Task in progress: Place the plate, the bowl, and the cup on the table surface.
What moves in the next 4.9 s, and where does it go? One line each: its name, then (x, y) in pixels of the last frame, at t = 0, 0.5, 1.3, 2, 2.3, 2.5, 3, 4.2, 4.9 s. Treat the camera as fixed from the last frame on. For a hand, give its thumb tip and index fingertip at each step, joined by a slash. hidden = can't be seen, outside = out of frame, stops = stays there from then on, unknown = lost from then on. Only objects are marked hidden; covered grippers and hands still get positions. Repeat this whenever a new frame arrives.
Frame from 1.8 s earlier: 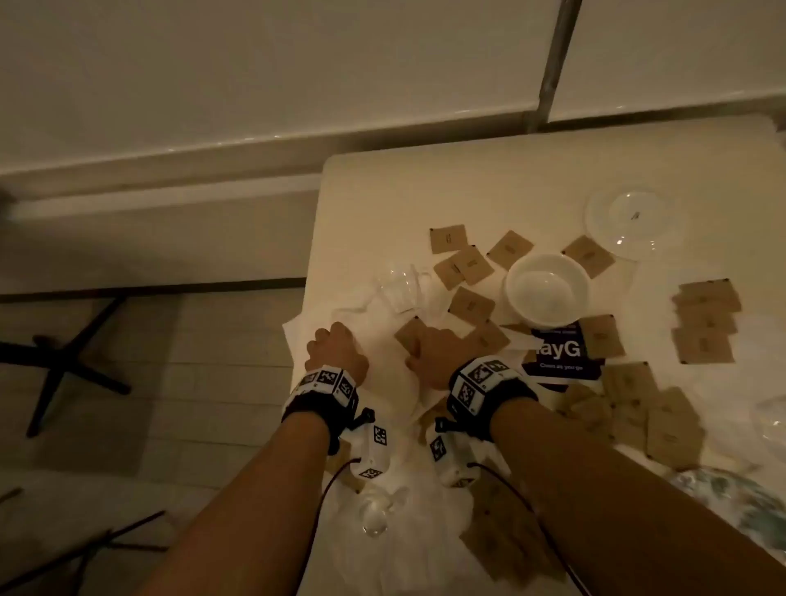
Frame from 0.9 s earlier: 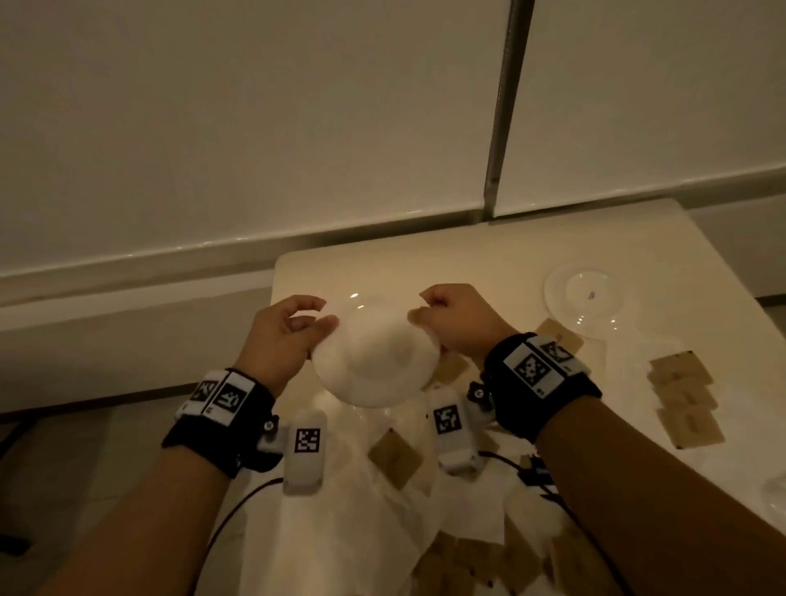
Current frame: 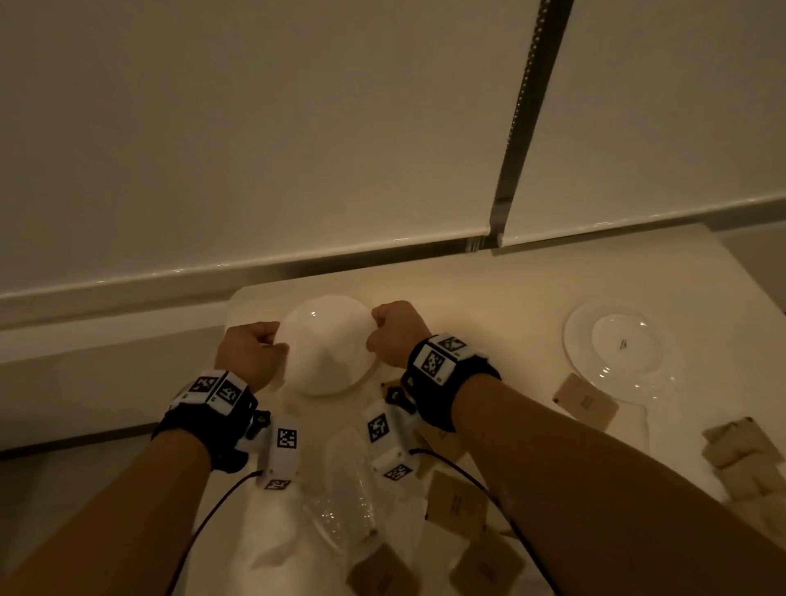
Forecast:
white saucer with marked underside: (621, 350) (616, 352) (608, 355) (501, 302) (466, 298) (452, 305) (462, 316) (493, 331) (493, 331)
left hand: (282, 347)/(283, 329) (349, 290)/(339, 283) (576, 338)/(540, 307) (458, 280)/(466, 277) (418, 291)/(425, 271) (410, 301)/(412, 285) (429, 319)/(412, 309) (548, 358)/(533, 347) outside
right hand: (370, 340)/(372, 336) (500, 287)/(505, 278) (634, 334)/(661, 345) (494, 311)/(500, 288) (504, 292)/(500, 286) (494, 306)/(489, 290) (503, 304)/(497, 295) (575, 346)/(578, 337) outside

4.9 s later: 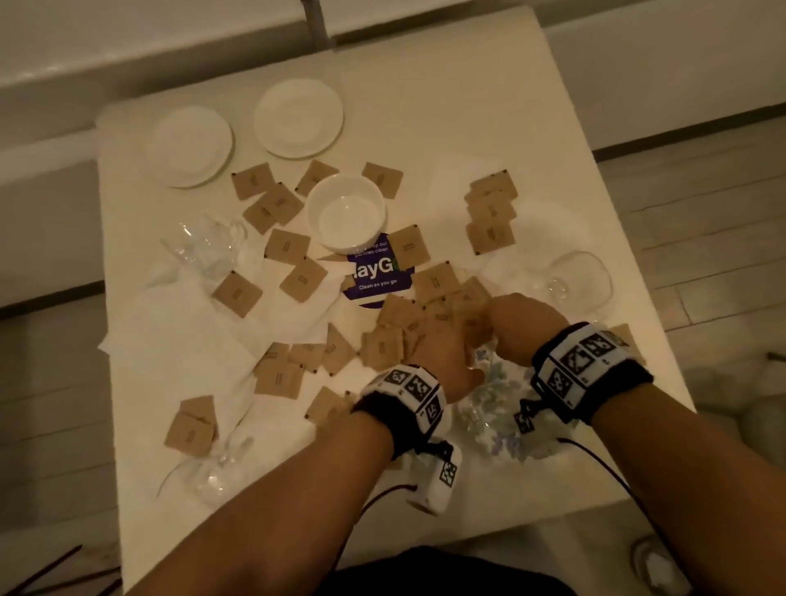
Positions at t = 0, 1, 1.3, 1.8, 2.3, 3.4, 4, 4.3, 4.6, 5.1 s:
floral plate: (510, 403) (424, 234) (387, 96) (399, 90) (394, 102) stops
white bowl: (345, 211) (345, 211) (345, 211) (345, 211) (345, 211) (371, 236) (363, 303) (354, 252) (366, 228) (359, 228)
left hand: (483, 371)/(474, 358) (378, 227)/(376, 205) (302, 130)/(300, 127) (298, 191)/(289, 187) (294, 196)/(287, 182) (379, 278)/(347, 197) (379, 351)/(346, 265) (372, 296)/(329, 216) (388, 270)/(342, 187) (311, 340)/(286, 299)
right hand: (500, 335)/(491, 331) (453, 205)/(443, 190) (428, 110)/(428, 66) (426, 112)/(442, 86) (379, 124)/(388, 119) (364, 269)/(374, 198) (397, 320)/(391, 271) (405, 314)/(397, 296) (399, 330)/(383, 300) (342, 340)/(325, 301)

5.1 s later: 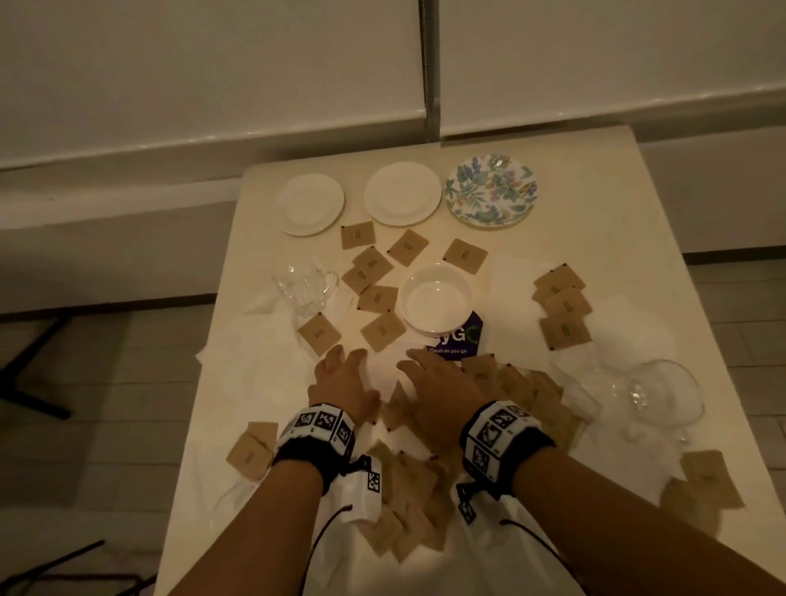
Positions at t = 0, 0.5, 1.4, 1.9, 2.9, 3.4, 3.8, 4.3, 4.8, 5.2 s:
clear glass cup: (305, 289) (315, 285) (323, 264) (316, 182) (302, 191) stops
clear glass cup: (663, 394) (663, 394) (663, 394) (663, 394) (663, 394) (663, 394) (663, 394) (645, 369) (447, 188) (402, 177)
left hand: (376, 391)/(361, 347) (336, 305)/(311, 271) (335, 289)/(318, 247) (312, 262)/(271, 232) (297, 250)/(266, 234) (306, 249)/(276, 244) (457, 276)/(444, 257) (487, 378)/(463, 349) (400, 323)/(352, 300) (402, 326)/(356, 303)
right hand: (406, 398)/(397, 357) (397, 384)/(389, 356) (309, 261)/(344, 225) (297, 202)/(319, 153) (284, 214)/(309, 161) (449, 217)/(470, 195) (596, 383)/(649, 313) (615, 402)/(640, 340) (432, 224)/(447, 153) (392, 201)/(402, 145)

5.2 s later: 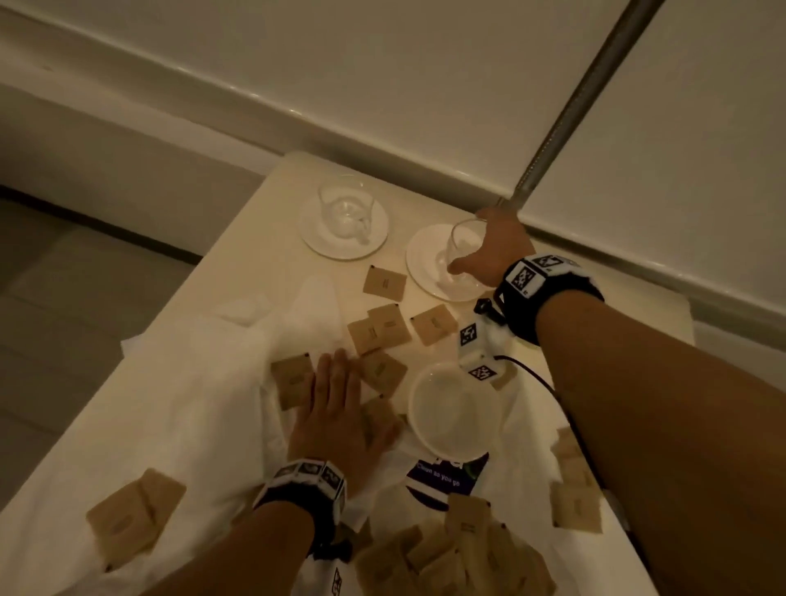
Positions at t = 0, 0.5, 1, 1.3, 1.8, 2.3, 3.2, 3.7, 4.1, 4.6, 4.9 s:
clear glass cup: (467, 248) (445, 239) (454, 244) stops
clear glass cup: outside outside outside outside outside outside (563, 268) (559, 286) (554, 273) stops
left hand: (397, 417)/(352, 361) (397, 413)/(351, 357) (397, 414)/(351, 359) (397, 408)/(357, 362) (282, 470)/(291, 453) (142, 558)/(167, 519) (363, 385)/(362, 306) (360, 388)/(361, 305) (384, 258)/(391, 213) (319, 210)/(356, 168) (334, 231)/(343, 162)
right hand: (446, 268)/(479, 215) (430, 262)/(460, 213) (428, 245)/(473, 205) (430, 401)/(435, 398) outside/(165, 558) outside/(117, 519) (531, 277)/(584, 243) (539, 305)/(570, 266) (531, 243)/(577, 209) (373, 224)/(394, 183) (349, 220)/(370, 185)

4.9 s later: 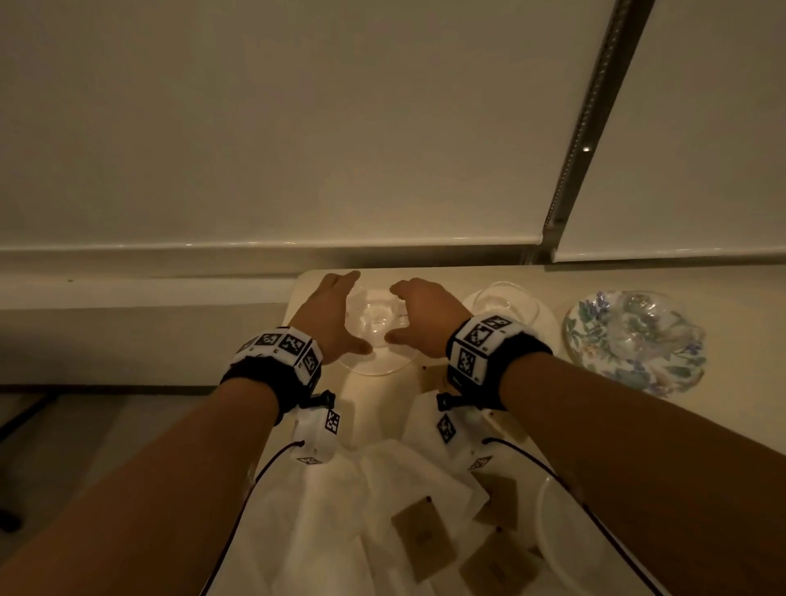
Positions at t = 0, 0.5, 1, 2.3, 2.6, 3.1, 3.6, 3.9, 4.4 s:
clear glass cup: (377, 318) (368, 310) (371, 311) (373, 315) (372, 314) (363, 310) stops
left hand: (372, 349)/(356, 274) (360, 341)/(348, 257) (362, 341)/(347, 257) (374, 345)/(364, 255) (371, 346)/(362, 252) (478, 333)/(467, 229) (510, 339)/(496, 243) (507, 343)/(494, 248) (495, 344)/(471, 257)
right hand: (385, 334)/(392, 286) (375, 327)/(385, 278) (379, 329)/(386, 281) (454, 294)/(470, 248) (479, 342)/(499, 275) (513, 337)/(511, 260) (519, 339)/(506, 258) (519, 343)/(502, 260) (543, 320)/(536, 250)

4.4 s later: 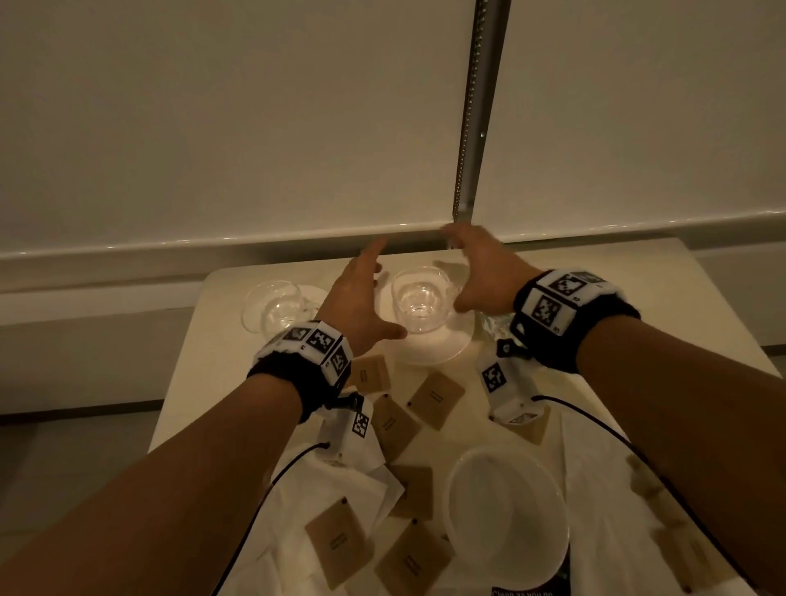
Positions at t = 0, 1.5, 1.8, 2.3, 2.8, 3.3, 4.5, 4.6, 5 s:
floral plate: (496, 324) (496, 324) (496, 324) (496, 324) (496, 324) (496, 324) (631, 336) (626, 335) (603, 320)
clear glass cup: (551, 297) (551, 297) (551, 299) (553, 304) (549, 295) (557, 292) (576, 297) stops
left hand: (409, 334)/(381, 247) (381, 339)/(360, 319) (367, 367)/(351, 336) (440, 342)/(433, 327) (537, 325)/(518, 275) (544, 320)/(524, 275) (508, 349)/(497, 331) (506, 347)/(496, 326) (500, 341)/(484, 315)
right hand: (452, 306)/(443, 235) (422, 332)/(420, 259) (466, 277)/(468, 222) (533, 326)/(551, 253) (546, 334)/(551, 257) (554, 332)/(550, 256) (598, 335)/(606, 343) (600, 338)/(603, 346) (586, 330)/(592, 327)

